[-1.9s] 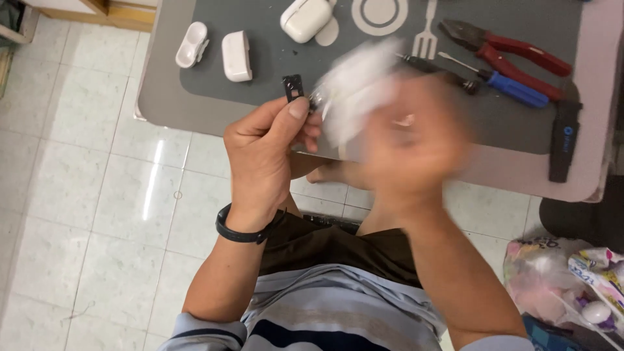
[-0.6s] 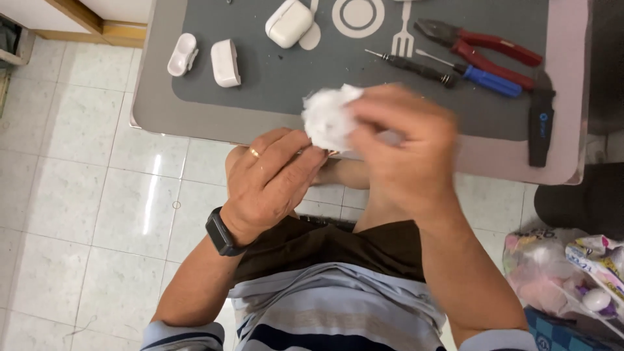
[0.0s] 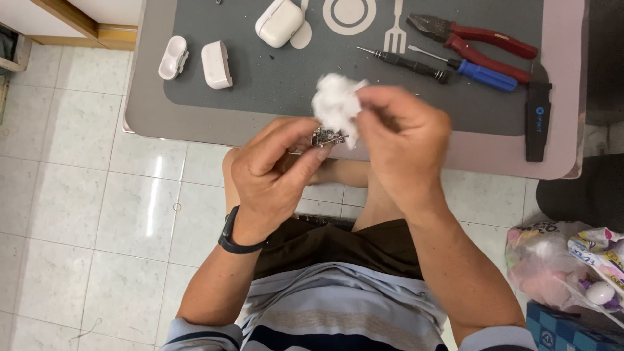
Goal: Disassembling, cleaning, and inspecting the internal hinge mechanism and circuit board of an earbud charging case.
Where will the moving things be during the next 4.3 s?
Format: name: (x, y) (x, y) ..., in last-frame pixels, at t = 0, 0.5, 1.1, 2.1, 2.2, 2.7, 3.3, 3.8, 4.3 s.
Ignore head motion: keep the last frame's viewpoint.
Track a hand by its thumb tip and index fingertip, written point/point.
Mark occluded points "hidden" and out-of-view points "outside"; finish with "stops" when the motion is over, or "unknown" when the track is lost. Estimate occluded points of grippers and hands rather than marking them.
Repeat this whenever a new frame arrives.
crumpled white tissue: (337, 105) (354, 96) (472, 76) stops
circuit board assembly with copper coil: (327, 138) (323, 136) (320, 115) (353, 135) (356, 135) (367, 159) (370, 178) (383, 178) (377, 174)
left hand: (327, 144)/(318, 126) (316, 139)/(308, 116) (310, 120)/(311, 114) (338, 141)/(350, 166) (344, 148)/(354, 154) (356, 172)/(333, 137) (361, 185)/(341, 138) (385, 210)/(390, 185) (365, 180)/(375, 166)
right hand: (354, 107)/(353, 95) (392, 99)/(377, 104) (361, 139)/(376, 103) (356, 144)/(367, 115) (363, 145)/(374, 118) (376, 175)/(388, 157) (372, 184)/(386, 173) (380, 174)/(389, 172) (366, 174)/(380, 167)

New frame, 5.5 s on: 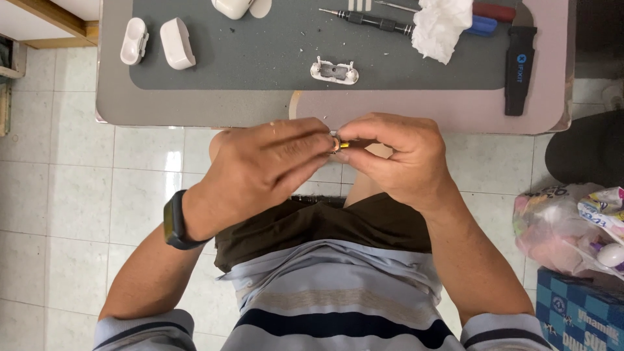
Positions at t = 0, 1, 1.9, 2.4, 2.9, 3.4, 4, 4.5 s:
circuit board assembly with copper coil: (338, 143) (382, 126) (340, 78) (318, 89) (320, 87) stops
white plastic inner case frame: (334, 72) (334, 72) (324, 93) (317, 96) stops
left hand: (331, 160)/(330, 140) (337, 71)/(307, 61) (303, 95)/(324, 57) (314, 104)/(319, 70) (307, 86)/(312, 75) (310, 88)/(313, 82) (309, 92)/(316, 82) (311, 94)/(318, 88)
right hand: (330, 148)/(339, 139) (375, 132)/(390, 120) (354, 78)/(354, 75) (345, 75)/(335, 85) (333, 81)/(331, 84) (330, 83)/(329, 85) (338, 87)/(333, 88) (339, 90)/(330, 81)

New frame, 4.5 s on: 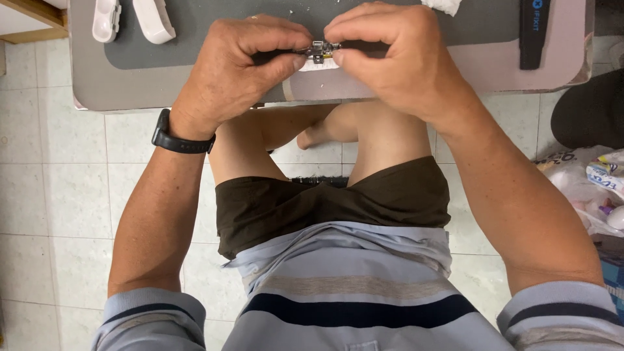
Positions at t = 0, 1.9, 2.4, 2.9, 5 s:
circuit board assembly with copper coil: (319, 51) (333, 45) (322, 42) stops
left hand: (306, 58)/(313, 49) (319, 50)/(325, 49) (312, 51)/(316, 54) (310, 52)/(311, 58) (305, 53)/(315, 58)

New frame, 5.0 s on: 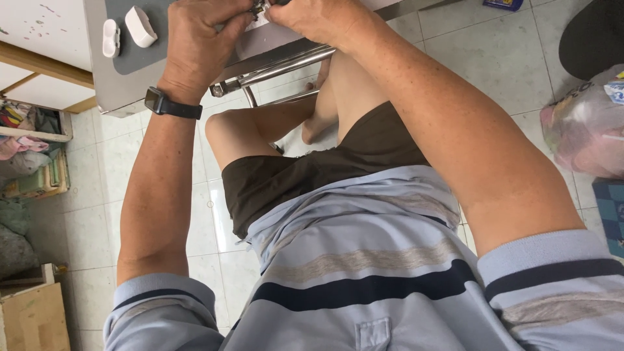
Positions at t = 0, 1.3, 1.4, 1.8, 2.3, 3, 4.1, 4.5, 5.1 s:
circuit board assembly with copper coil: (259, 8) outside outside outside outside outside outside outside outside
white plastic inner case frame: (258, 20) (260, 8) (261, 5) outside outside outside (247, 1) outside outside
left hand: (246, 14)/(252, 14) (245, 7)/outside (248, 6)/outside outside outside outside outside outside/(173, 8) outside

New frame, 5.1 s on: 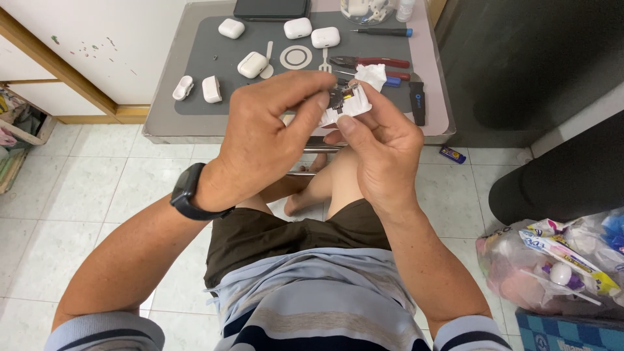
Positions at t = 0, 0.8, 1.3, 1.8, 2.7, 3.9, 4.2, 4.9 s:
circuit board assembly with copper coil: (341, 98) (345, 99) (346, 105) (356, 119) (312, 104) (304, 101) stops
white plastic inner case frame: (347, 108) (350, 110) (352, 115) (354, 130) (318, 102) (306, 100) stops
left hand: (320, 94)/(335, 86) (331, 99)/(334, 99) (330, 107)/(336, 108) (336, 138)/(345, 110) (301, 116)/(310, 87) (293, 115)/(295, 97) (294, 110)/(296, 97) (298, 111)/(297, 99)
right hand: (342, 119)/(355, 81) (345, 122)/(360, 81) (349, 127)/(362, 87) (348, 142)/(380, 92) (324, 110)/(320, 86) (313, 98)/(314, 96) (316, 102)/(316, 95) (317, 102)/(317, 92)

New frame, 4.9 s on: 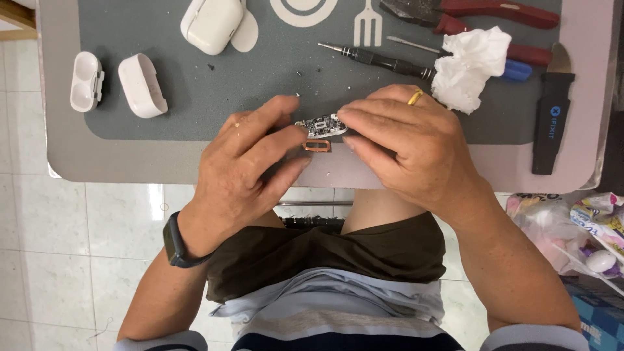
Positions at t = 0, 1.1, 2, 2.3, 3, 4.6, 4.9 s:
circuit board assembly with copper coil: (320, 130) (319, 134) (333, 130) (324, 130) (323, 129) (336, 119) (310, 131)
white plastic inner case frame: (324, 128) (323, 131) (334, 128) (325, 128) (324, 128) (341, 121) (314, 132)
left hand: (306, 149)/(303, 133) (305, 142)/(304, 150) (328, 134)/(316, 130) (316, 132)/(327, 114) (315, 135)/(321, 117) (322, 135)/(328, 117) (297, 139)/(303, 125)
right hand: (341, 125)/(342, 116) (346, 124)/(340, 129) (345, 122)/(343, 127) (341, 123)/(344, 124) (335, 120)/(342, 123) (425, 190)/(408, 195) (476, 190)/(473, 218)

